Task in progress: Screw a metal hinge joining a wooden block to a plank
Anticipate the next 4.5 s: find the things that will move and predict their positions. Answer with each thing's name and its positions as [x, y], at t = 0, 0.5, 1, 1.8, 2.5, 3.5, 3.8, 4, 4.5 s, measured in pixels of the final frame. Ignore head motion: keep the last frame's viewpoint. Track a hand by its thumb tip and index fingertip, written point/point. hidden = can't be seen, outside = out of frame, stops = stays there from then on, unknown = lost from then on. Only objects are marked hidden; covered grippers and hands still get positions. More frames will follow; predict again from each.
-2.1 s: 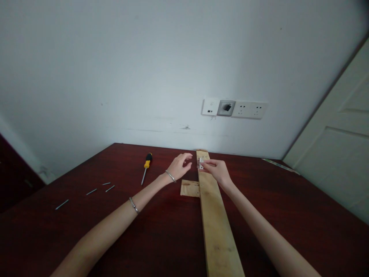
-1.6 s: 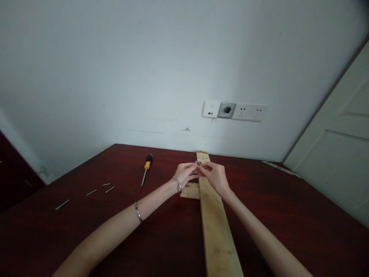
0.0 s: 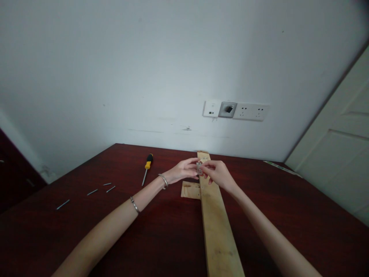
small metal hinge: [199, 168] [199, 165] [199, 165] [196, 175] [197, 183] [200, 190] stops
left hand: [198, 174]/[202, 161] [196, 175]/[199, 154] [196, 174]/[201, 161] [194, 183]/[200, 173] [194, 190]/[196, 185] [198, 198]/[199, 188] stops
right hand: [200, 167]/[199, 172] [201, 164]/[201, 168] [201, 165]/[201, 168] [202, 184]/[199, 170] [201, 192]/[200, 179] [204, 197]/[203, 188] [205, 197]/[203, 189] [206, 193]/[204, 186] [205, 190]/[205, 185]

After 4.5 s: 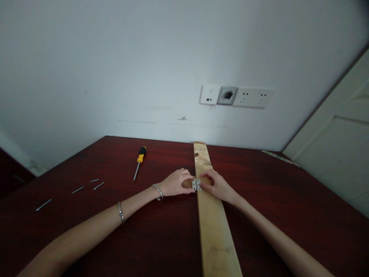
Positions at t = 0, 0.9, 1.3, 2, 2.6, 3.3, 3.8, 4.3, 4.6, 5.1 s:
left hand: [195, 193]/[196, 181] [195, 193]/[195, 182] [195, 193]/[196, 181] [195, 193]/[196, 181] [195, 193]/[196, 181] [193, 196]/[195, 178] [191, 198]/[195, 176] stops

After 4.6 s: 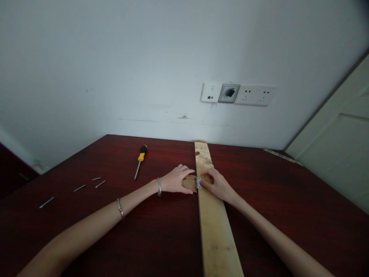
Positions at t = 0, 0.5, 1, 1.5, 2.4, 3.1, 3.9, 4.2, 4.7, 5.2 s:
silver screw: [100, 184] [100, 184] [100, 184] [100, 184] [106, 183] [177, 152] [189, 161] [190, 162] [192, 163] [200, 173]
left hand: [192, 195]/[195, 173] [192, 194]/[196, 173] [189, 178]/[193, 164] [119, 170]/[119, 171] [102, 185]/[101, 185] [177, 156]/[176, 157] [189, 164]/[187, 166] [190, 166]/[189, 167] [190, 166]/[191, 162] [180, 155]/[183, 155]
right hand: [201, 180]/[201, 177] [202, 179]/[202, 176] [205, 176]/[202, 176] [205, 175]/[203, 176] [208, 170]/[206, 175] [198, 160]/[195, 161] [195, 160]/[192, 160] [192, 164]/[190, 163] [193, 165]/[194, 164] [200, 173]/[201, 172]

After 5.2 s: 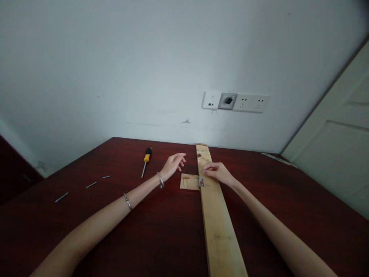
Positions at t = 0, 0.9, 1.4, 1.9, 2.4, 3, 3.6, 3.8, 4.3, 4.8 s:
silver screw: [91, 185] [91, 185] [91, 185] [91, 185] [91, 185] [93, 185] [151, 155] [179, 152] [196, 156] [199, 159]
left hand: [184, 155]/[186, 156] [186, 158]/[189, 159] [186, 159]/[189, 161] [177, 161]/[179, 160] [101, 176]/[101, 174] [88, 189]/[88, 188] [150, 157]/[149, 159] [178, 154]/[178, 155] [196, 158]/[195, 159] [200, 162]/[199, 162]
right hand: [203, 172]/[203, 172] [203, 177]/[203, 177] [204, 173]/[202, 172] [207, 170]/[205, 170] [207, 171]/[205, 171] [207, 172]/[205, 172] [205, 171]/[202, 167] [204, 169]/[201, 167] [205, 162]/[202, 160] [201, 160]/[199, 159]

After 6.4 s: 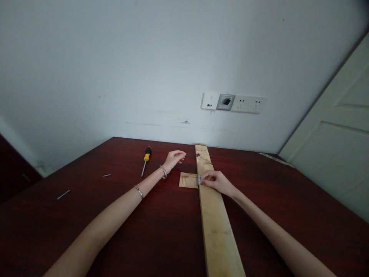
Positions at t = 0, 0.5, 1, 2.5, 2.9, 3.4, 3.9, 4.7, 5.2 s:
short silver screw: [106, 175] [106, 175] [106, 175] [108, 176] [128, 162] [184, 152] [191, 155] [194, 157] [199, 165]
left hand: [186, 154]/[186, 155] [187, 155]/[186, 157] [182, 154]/[182, 155] [104, 177]/[104, 178] [125, 165]/[123, 167] [183, 154]/[182, 156] [191, 158]/[190, 159] [194, 158]/[194, 159] [193, 188]/[193, 170]
right hand: [202, 181]/[202, 182] [202, 184]/[202, 182] [207, 179]/[209, 178] [205, 180]/[207, 184] [205, 175]/[204, 178] [200, 156]/[198, 157] [197, 156]/[194, 156] [195, 157]/[194, 158] [199, 165]/[199, 166]

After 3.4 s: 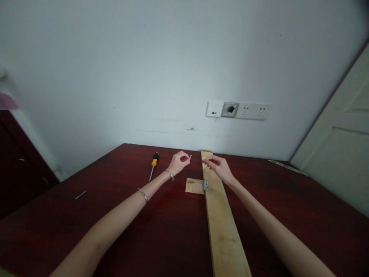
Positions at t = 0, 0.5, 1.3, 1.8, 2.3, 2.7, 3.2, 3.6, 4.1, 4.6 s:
short silver screw: [190, 157] [197, 160] [199, 161] [205, 169] [205, 172] [205, 173] [204, 174] [202, 177] [201, 180] [202, 181]
left hand: [189, 160]/[188, 161] [196, 163]/[196, 165] [199, 163]/[200, 164] [199, 193]/[199, 176] [201, 197]/[199, 182] stops
right hand: [206, 161]/[203, 163] [203, 161]/[200, 162] [201, 162]/[200, 163] [205, 170]/[205, 171] [206, 173]/[204, 174] [205, 174]/[204, 175] [204, 175]/[204, 176] [203, 176]/[203, 178] [203, 178]/[202, 179] [203, 180]/[201, 180]

